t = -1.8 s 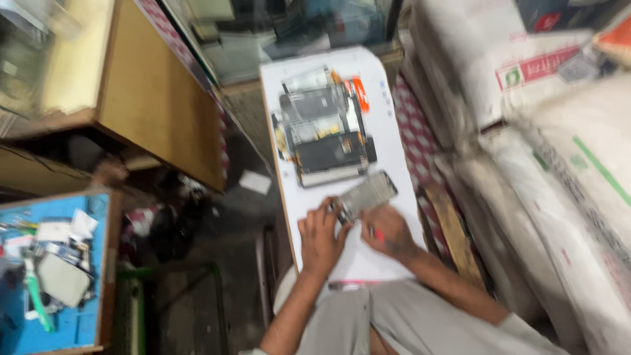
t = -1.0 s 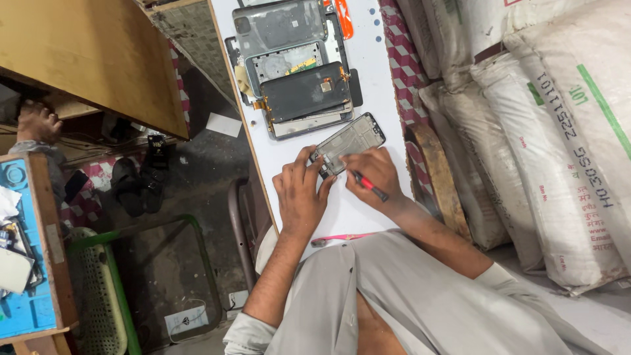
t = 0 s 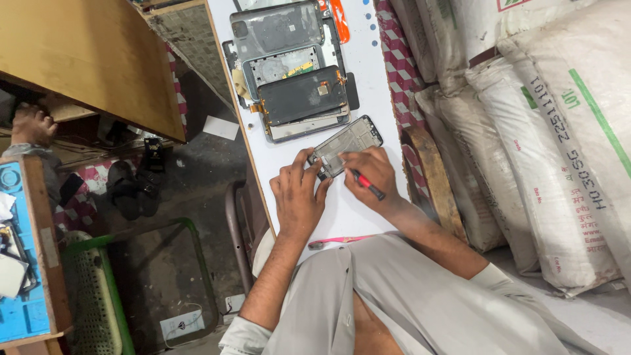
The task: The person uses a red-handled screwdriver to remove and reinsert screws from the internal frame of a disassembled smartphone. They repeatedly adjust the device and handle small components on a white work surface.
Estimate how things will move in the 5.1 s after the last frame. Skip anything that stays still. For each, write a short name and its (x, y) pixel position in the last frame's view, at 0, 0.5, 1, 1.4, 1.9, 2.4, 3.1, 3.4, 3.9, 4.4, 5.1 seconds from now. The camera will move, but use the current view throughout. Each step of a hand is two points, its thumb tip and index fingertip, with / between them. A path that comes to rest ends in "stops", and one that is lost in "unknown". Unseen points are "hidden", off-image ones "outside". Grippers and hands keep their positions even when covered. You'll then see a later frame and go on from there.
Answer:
red-handled screwdriver: (365, 182) (365, 184) (367, 183) (358, 188) (365, 171) (349, 181) (365, 171) (362, 173) (364, 172) (372, 173) (358, 195)
right hand: (346, 170)/(346, 164) (349, 171)/(346, 164) (351, 170)/(350, 167) (343, 182)/(342, 176) (350, 158)/(348, 148) (335, 174)/(326, 157) (350, 160)/(351, 149) (346, 165)/(348, 156) (352, 161)/(353, 153) (359, 157)/(361, 151) (345, 185)/(343, 178)

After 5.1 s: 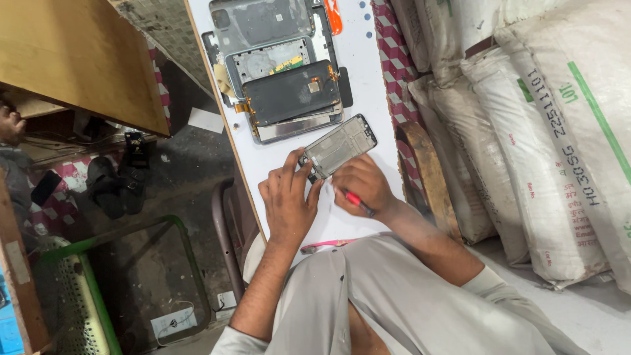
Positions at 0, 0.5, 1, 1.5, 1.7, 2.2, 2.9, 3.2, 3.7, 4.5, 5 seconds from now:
red-handled screwdriver: (353, 199) (356, 191) (358, 187) (357, 190) (356, 189) (361, 181) (357, 187) (360, 181) (358, 186) (358, 181) (356, 180)
right hand: (339, 188)/(336, 183) (339, 180)/(338, 176) (341, 178)/(340, 174) (338, 181)/(336, 177) (339, 180)/(337, 176) (340, 173)/(338, 168) (339, 179)/(337, 175) (340, 172)/(338, 166) (336, 179)/(337, 176) (336, 177)/(336, 172) (337, 169)/(335, 165)

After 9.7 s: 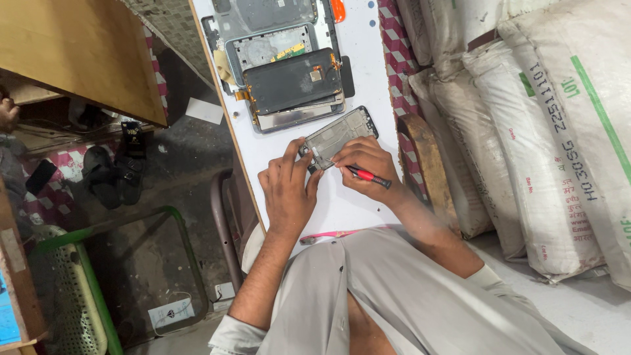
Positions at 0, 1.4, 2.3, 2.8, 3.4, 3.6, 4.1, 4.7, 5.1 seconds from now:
left hand: (320, 175)/(309, 155) (321, 175)/(309, 155) (321, 174)/(310, 155) (321, 175)/(309, 156) (321, 176)/(312, 156) (321, 177)/(311, 156) (325, 185)/(317, 165) (329, 190)/(320, 171) (328, 188)/(317, 171)

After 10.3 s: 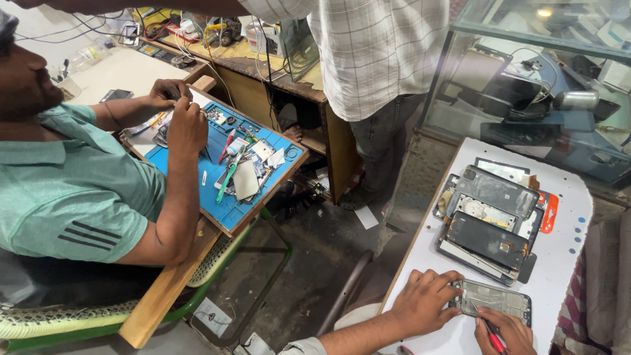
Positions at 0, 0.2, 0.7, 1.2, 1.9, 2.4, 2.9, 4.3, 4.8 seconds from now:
red-handled screwdriver: (496, 341) (497, 340) (497, 341) (497, 341) (497, 340) (497, 339) (497, 338) (489, 351) (487, 352)

